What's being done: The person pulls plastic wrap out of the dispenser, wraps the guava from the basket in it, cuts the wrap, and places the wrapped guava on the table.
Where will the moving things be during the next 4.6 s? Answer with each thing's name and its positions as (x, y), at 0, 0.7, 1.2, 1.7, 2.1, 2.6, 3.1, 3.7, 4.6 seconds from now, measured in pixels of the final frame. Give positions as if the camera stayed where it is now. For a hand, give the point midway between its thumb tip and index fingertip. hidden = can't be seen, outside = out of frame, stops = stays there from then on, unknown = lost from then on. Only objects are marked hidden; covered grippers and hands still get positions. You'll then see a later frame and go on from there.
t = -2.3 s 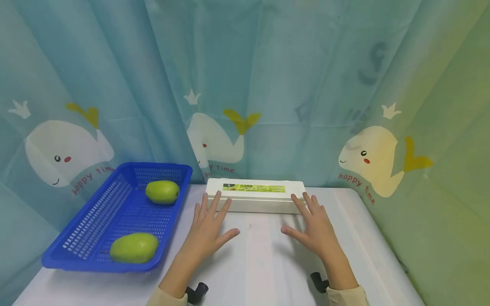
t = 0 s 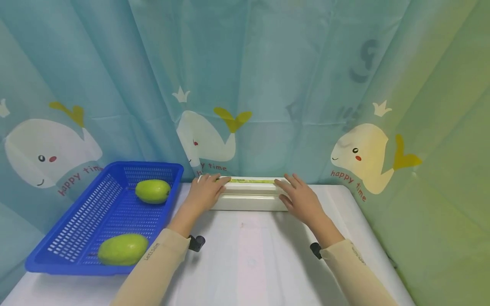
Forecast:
left hand: (228, 183) (227, 172) unknown
right hand: (278, 190) (271, 189) (269, 179) (266, 172) (264, 169) (263, 172) (271, 186) (279, 194) (280, 177)

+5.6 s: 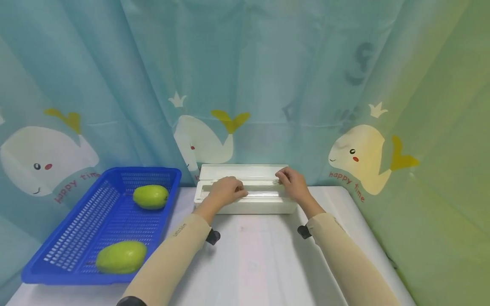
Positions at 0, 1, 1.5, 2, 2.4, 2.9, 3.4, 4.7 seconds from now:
sheet of clear plastic wrap: (255, 191) (255, 191) (255, 190) (251, 189) (248, 187) (247, 186) (248, 183) (250, 179)
left hand: (244, 194) (241, 194) (241, 190) (224, 192) (215, 191) (210, 184) (211, 176) (212, 162)
right hand: (278, 174) (277, 182) (279, 179) (278, 175) (278, 176) (280, 177) (283, 174) (287, 164)

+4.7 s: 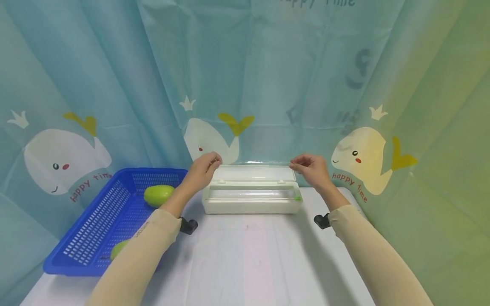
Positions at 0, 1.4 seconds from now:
right hand: (291, 164) (299, 187)

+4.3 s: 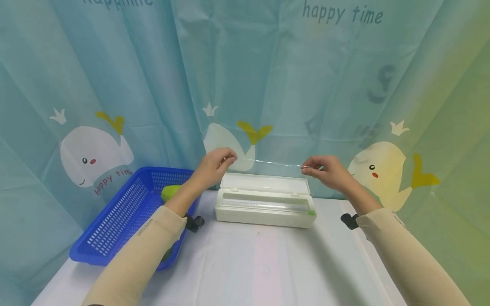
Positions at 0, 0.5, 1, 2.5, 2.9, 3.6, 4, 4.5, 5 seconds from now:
sheet of clear plastic wrap: (267, 181) (267, 177) (267, 174) (269, 169) (269, 168) (269, 167) (269, 166) (269, 170) (264, 199)
left hand: (235, 159) (234, 154) (234, 150) (232, 140) (232, 138) (229, 136) (228, 134) (224, 138) (213, 170)
right hand: (302, 172) (301, 161) (303, 157) (308, 148) (310, 145) (313, 142) (314, 141) (318, 150) (310, 221)

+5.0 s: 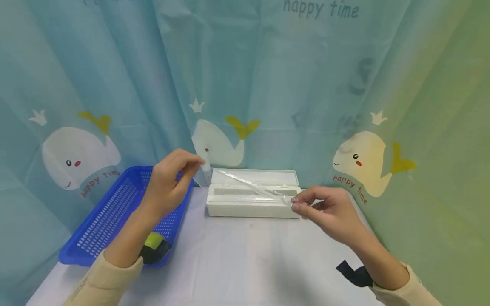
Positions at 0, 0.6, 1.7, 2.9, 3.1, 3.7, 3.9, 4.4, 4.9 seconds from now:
sheet of clear plastic wrap: (251, 191) (255, 229) (253, 246) (251, 259) (251, 261) (252, 263) (252, 263) (252, 259) (254, 258)
left hand: (200, 165) (206, 241) (210, 287) (211, 300) outside (224, 237) (228, 209) (231, 202) (233, 201)
right hand: (296, 209) (302, 267) (293, 296) (284, 294) (288, 305) (293, 234) (294, 207) (288, 206) (285, 202)

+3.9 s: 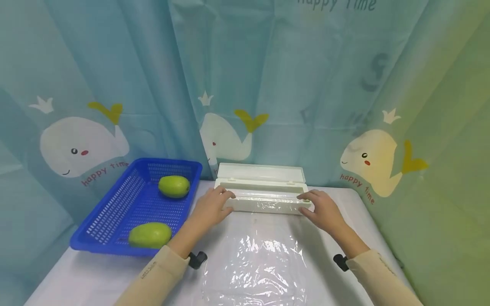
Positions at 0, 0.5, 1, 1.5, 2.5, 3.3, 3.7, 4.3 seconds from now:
green guava: (150, 235) (150, 235) (150, 235) (150, 235) (151, 235) (148, 234) (151, 220) (172, 207)
left hand: (234, 204) (236, 197) (239, 196) (197, 192) (148, 226) (146, 231) (147, 218) (162, 206)
right hand: (300, 205) (294, 203) (291, 199) (253, 197) (158, 231) (151, 232) (152, 223) (175, 209)

